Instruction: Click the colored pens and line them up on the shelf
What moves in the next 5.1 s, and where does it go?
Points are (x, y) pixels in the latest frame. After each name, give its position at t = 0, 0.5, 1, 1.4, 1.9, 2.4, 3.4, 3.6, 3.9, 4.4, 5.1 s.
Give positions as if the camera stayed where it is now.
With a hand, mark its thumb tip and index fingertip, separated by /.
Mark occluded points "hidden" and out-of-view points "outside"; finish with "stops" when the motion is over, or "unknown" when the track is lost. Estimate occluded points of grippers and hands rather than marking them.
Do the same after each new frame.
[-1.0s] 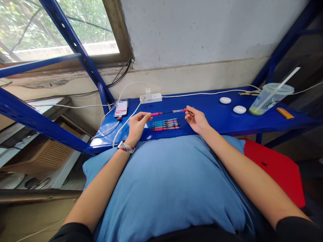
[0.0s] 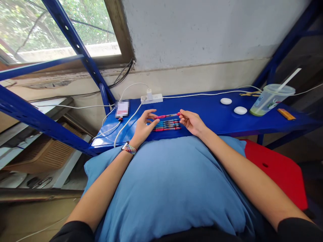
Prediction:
right hand: (178, 109)/(181, 113) (178, 110)/(180, 113) (177, 111)/(179, 113) (176, 112)/(178, 114) (176, 112)/(178, 115) (180, 112)/(174, 110) (182, 112)/(179, 109) stops

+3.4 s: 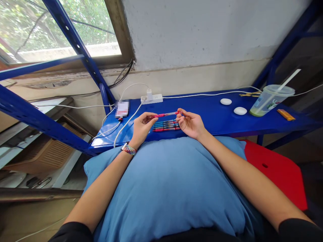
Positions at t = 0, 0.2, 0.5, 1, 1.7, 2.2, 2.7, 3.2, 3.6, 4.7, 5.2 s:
pink pen with dark ink: (168, 114) (168, 114) (168, 113) (168, 114) (168, 114) (168, 113) (165, 115) (166, 119) (165, 122) stops
right hand: (182, 112)/(179, 109) (181, 112)/(178, 108) (181, 111)/(177, 108) (182, 111)/(178, 108) (183, 110)/(179, 107) (182, 108)/(175, 108) (175, 115)/(171, 115) (177, 118)/(172, 118) (178, 116)/(172, 116) (174, 119)/(170, 117) (170, 134)/(169, 134)

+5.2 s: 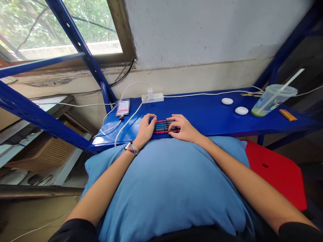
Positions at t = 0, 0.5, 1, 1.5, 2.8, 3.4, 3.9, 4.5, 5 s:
pink pen with red ink: (166, 132) (166, 132) (167, 122) (167, 118) (167, 116) (169, 113) (167, 117) stops
left hand: (155, 118)/(157, 118) (158, 120)/(159, 118) (164, 122)/(165, 122) (159, 118)/(161, 119) (155, 112)/(155, 122) (154, 114)/(153, 112) (157, 114)/(156, 125) (158, 117)/(159, 112) (161, 119)/(162, 118)
right hand: (171, 133)/(169, 133) (172, 133)/(171, 132) (172, 119)/(173, 122) (174, 116)/(174, 117) (178, 114)/(178, 114) (185, 111)/(185, 110) (177, 116)/(177, 114) stops

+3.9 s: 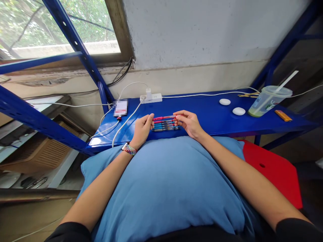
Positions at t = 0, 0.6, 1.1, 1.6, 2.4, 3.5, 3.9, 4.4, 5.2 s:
pink pen with red ink: (165, 118) (166, 117) (167, 117) (169, 114) stops
left hand: (155, 114)/(154, 126) (156, 118)/(157, 112) (160, 120)/(160, 118) (159, 119)/(158, 116) (158, 118)/(158, 115) (158, 118)/(158, 116) (158, 118)/(158, 116) (158, 117)/(157, 116) (159, 119)/(159, 118)
right hand: (176, 116)/(175, 115) (176, 116)/(176, 115) (177, 115)/(177, 114) (182, 113)/(177, 109) (183, 111)/(179, 109) (183, 110)/(179, 107) (180, 114)/(179, 106) (182, 110)/(179, 105) (181, 110)/(181, 105)

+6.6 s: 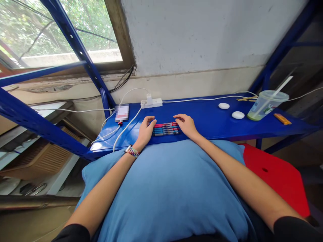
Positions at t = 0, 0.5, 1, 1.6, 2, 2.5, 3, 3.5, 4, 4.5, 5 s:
black pen: (166, 134) (166, 134) (166, 134) (166, 134) (166, 128) (165, 125) (166, 125) (164, 124) (165, 122) (166, 118) (166, 117)
left hand: (155, 121)/(155, 119) (154, 118)/(157, 116) (164, 135)/(169, 134) (165, 136)/(169, 135) (164, 133)/(166, 131) (160, 129)/(161, 128) (160, 129)/(161, 128) (160, 126)/(160, 122) (156, 122)/(157, 123) (152, 118)/(152, 121) (151, 120)/(150, 117)
right hand: (176, 120)/(172, 118) (172, 120)/(168, 117) (168, 135)/(168, 136) (170, 136)/(169, 136) (170, 131)/(170, 132) (173, 122)/(174, 123) (173, 122)/(174, 123) (174, 121)/(175, 121) (175, 118)/(176, 119) (178, 115)/(180, 116) (181, 115)/(183, 114)

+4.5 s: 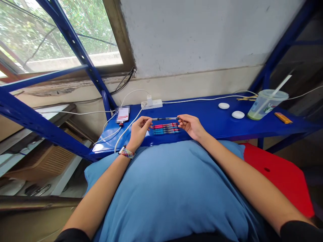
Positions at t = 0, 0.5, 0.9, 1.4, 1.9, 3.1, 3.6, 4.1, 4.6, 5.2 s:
left hand: (153, 119)/(152, 122) (152, 121)/(151, 118) (155, 122)/(154, 131) (156, 124)/(154, 116) (156, 123)/(157, 125) (156, 122)/(157, 121) stops
right hand: (178, 116)/(180, 117) (181, 115)/(183, 115) (176, 120)/(176, 118) (176, 120)/(175, 119) (176, 120)/(176, 118) (177, 118)/(173, 115) (175, 120)/(174, 115) (176, 120)/(175, 114) (176, 117)/(175, 114) (174, 116)/(171, 116)

